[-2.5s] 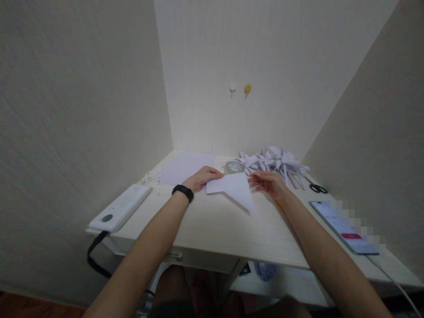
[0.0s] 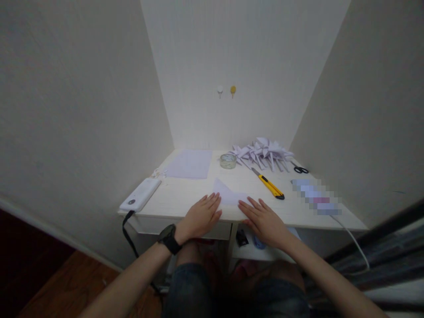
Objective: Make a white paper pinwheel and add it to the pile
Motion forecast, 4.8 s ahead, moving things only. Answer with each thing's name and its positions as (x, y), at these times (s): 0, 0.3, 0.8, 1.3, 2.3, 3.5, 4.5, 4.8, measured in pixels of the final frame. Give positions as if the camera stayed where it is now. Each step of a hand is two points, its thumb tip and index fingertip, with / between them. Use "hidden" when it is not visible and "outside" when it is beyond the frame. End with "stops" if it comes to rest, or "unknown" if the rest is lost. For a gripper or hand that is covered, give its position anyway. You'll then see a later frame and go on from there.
folded white paper sheet: (229, 195) (234, 193) (238, 192) (240, 194) (238, 197) (227, 191) (226, 192) (230, 194)
yellow utility knife: (269, 185) (269, 185) (269, 185) (268, 183) (266, 194) (265, 200) stops
left hand: (220, 213)/(222, 200) (211, 216)/(216, 202) (237, 213)/(237, 199) (237, 209)/(235, 191) (235, 199)/(237, 192) (240, 205)/(247, 196) (238, 205)/(244, 194) (230, 199)/(234, 190)
right hand: (245, 220)/(237, 206) (251, 221)/(245, 205) (255, 220)/(250, 205) (272, 189)/(270, 182) (273, 199)/(268, 193) (256, 202)/(252, 198) (245, 201)/(250, 201) (246, 202)/(251, 203)

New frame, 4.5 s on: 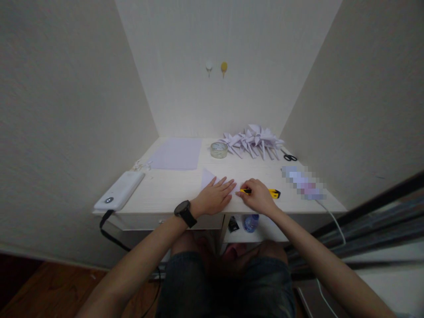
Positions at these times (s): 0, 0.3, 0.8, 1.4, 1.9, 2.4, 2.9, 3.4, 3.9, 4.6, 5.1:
left hand: (230, 197)/(236, 186) (221, 191)/(225, 182) stops
right hand: (236, 192)/(241, 192) (238, 193)/(242, 194) (239, 195)/(243, 194) (239, 196)/(242, 193) (241, 195)/(239, 191) (244, 192)/(241, 191) (244, 191)/(241, 189) (246, 192)/(242, 191) (245, 191)/(242, 189) (243, 192)/(239, 191) (250, 193)/(245, 192)

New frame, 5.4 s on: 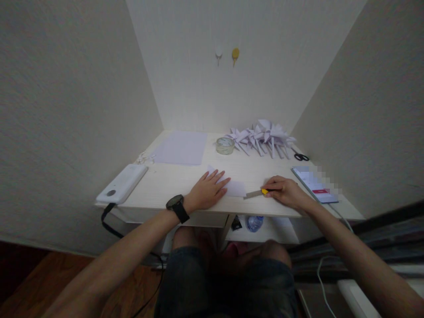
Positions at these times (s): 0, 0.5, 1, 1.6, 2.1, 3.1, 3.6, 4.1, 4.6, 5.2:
folded white paper sheet: (227, 185) (223, 184) (224, 171) (231, 180) (236, 181) (235, 180) (235, 182) stops
yellow utility knife: (270, 190) (275, 188) (283, 192) (285, 193) (285, 193) (259, 190) stops
left hand: (226, 190)/(230, 180) (228, 197)/(225, 193) (211, 163)/(208, 163) (219, 179)/(218, 167) (224, 185)/(223, 181) (223, 180)/(220, 180) (225, 183)/(235, 177) (234, 185)/(240, 179) (235, 188)/(241, 180) (239, 190)/(246, 182)
right hand: (265, 193)/(260, 191) (265, 186)/(262, 183) (257, 186)/(256, 186) (236, 176)/(240, 169) (245, 180)/(245, 168) (256, 192)/(249, 188) (257, 191)/(249, 187) (256, 192)/(248, 187) (252, 193)/(246, 189) (251, 193)/(247, 189)

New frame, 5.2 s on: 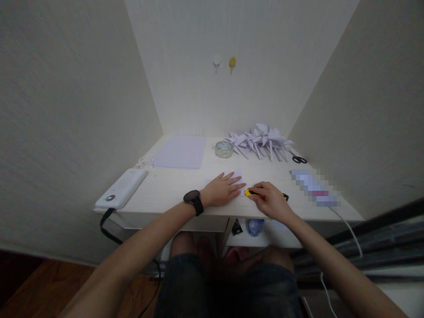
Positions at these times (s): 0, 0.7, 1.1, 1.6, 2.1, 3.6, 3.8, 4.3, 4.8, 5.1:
folded white paper sheet: (232, 185) (233, 185) (232, 185) (232, 186) (232, 185) (235, 184) (235, 186) (231, 179) (209, 164) (195, 167)
yellow utility knife: (257, 194) (262, 196) (261, 195) (257, 193) (257, 192) (265, 172) stops
left hand: (239, 193)/(246, 185) (234, 187)/(240, 178) (227, 188)/(235, 180) (226, 188)/(235, 181) (227, 189)/(236, 181) (230, 195)/(233, 183) (230, 196)/(237, 185) (227, 185)/(227, 181) (204, 162)/(208, 161) (198, 165)/(199, 162)
right hand: (251, 195)/(247, 192) (240, 192)/(249, 194) (241, 193)/(248, 196) (249, 195)/(246, 194) (250, 195)/(248, 195) (258, 169)/(264, 170) (254, 165)/(260, 165) (250, 161)/(243, 165) (231, 193)/(227, 185) (240, 192)/(236, 184)

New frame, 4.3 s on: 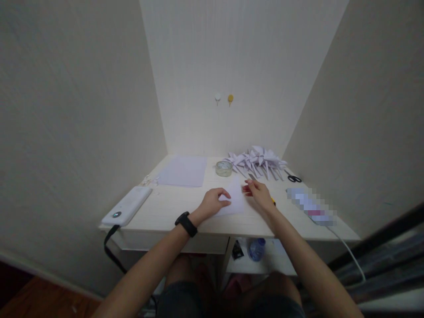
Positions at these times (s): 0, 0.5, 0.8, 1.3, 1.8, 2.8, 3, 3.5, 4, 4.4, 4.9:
folded white paper sheet: (232, 196) (212, 183) (198, 185) (196, 183) (194, 178) stops
white paper strip: hidden (221, 207) (229, 208) (235, 204) (237, 203) (230, 189) (229, 177) (228, 183) (224, 176) (226, 184) (227, 184)
left hand: (229, 203)/(229, 199) (207, 180)/(211, 179) (201, 183)/(201, 180) (202, 185)/(203, 182) (235, 209)/(235, 197) (226, 185)/(226, 185) (223, 176)/(221, 177) (228, 181)/(226, 184) (226, 175)/(223, 174) (223, 177)/(221, 178) (223, 180)/(222, 179)
right hand: (249, 180)/(243, 183) (232, 211)/(229, 203) (241, 211)/(237, 202) (246, 211)/(245, 202) (247, 211)/(240, 203) (237, 191)/(235, 185) (236, 173)/(239, 168) (235, 174)/(235, 172) (230, 181)/(233, 180) (233, 182)/(234, 181) (235, 178)/(237, 181)

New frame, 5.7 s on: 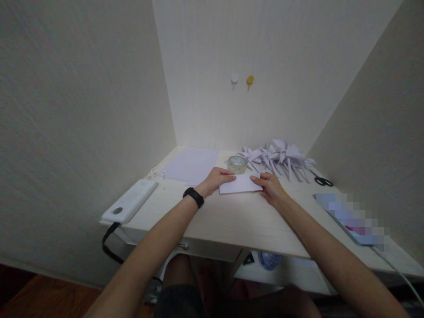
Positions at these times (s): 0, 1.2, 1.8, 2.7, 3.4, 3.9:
right hand: (250, 178)/(253, 181) (250, 183)/(248, 177) (251, 184)/(250, 178) (251, 180)/(250, 177) stops

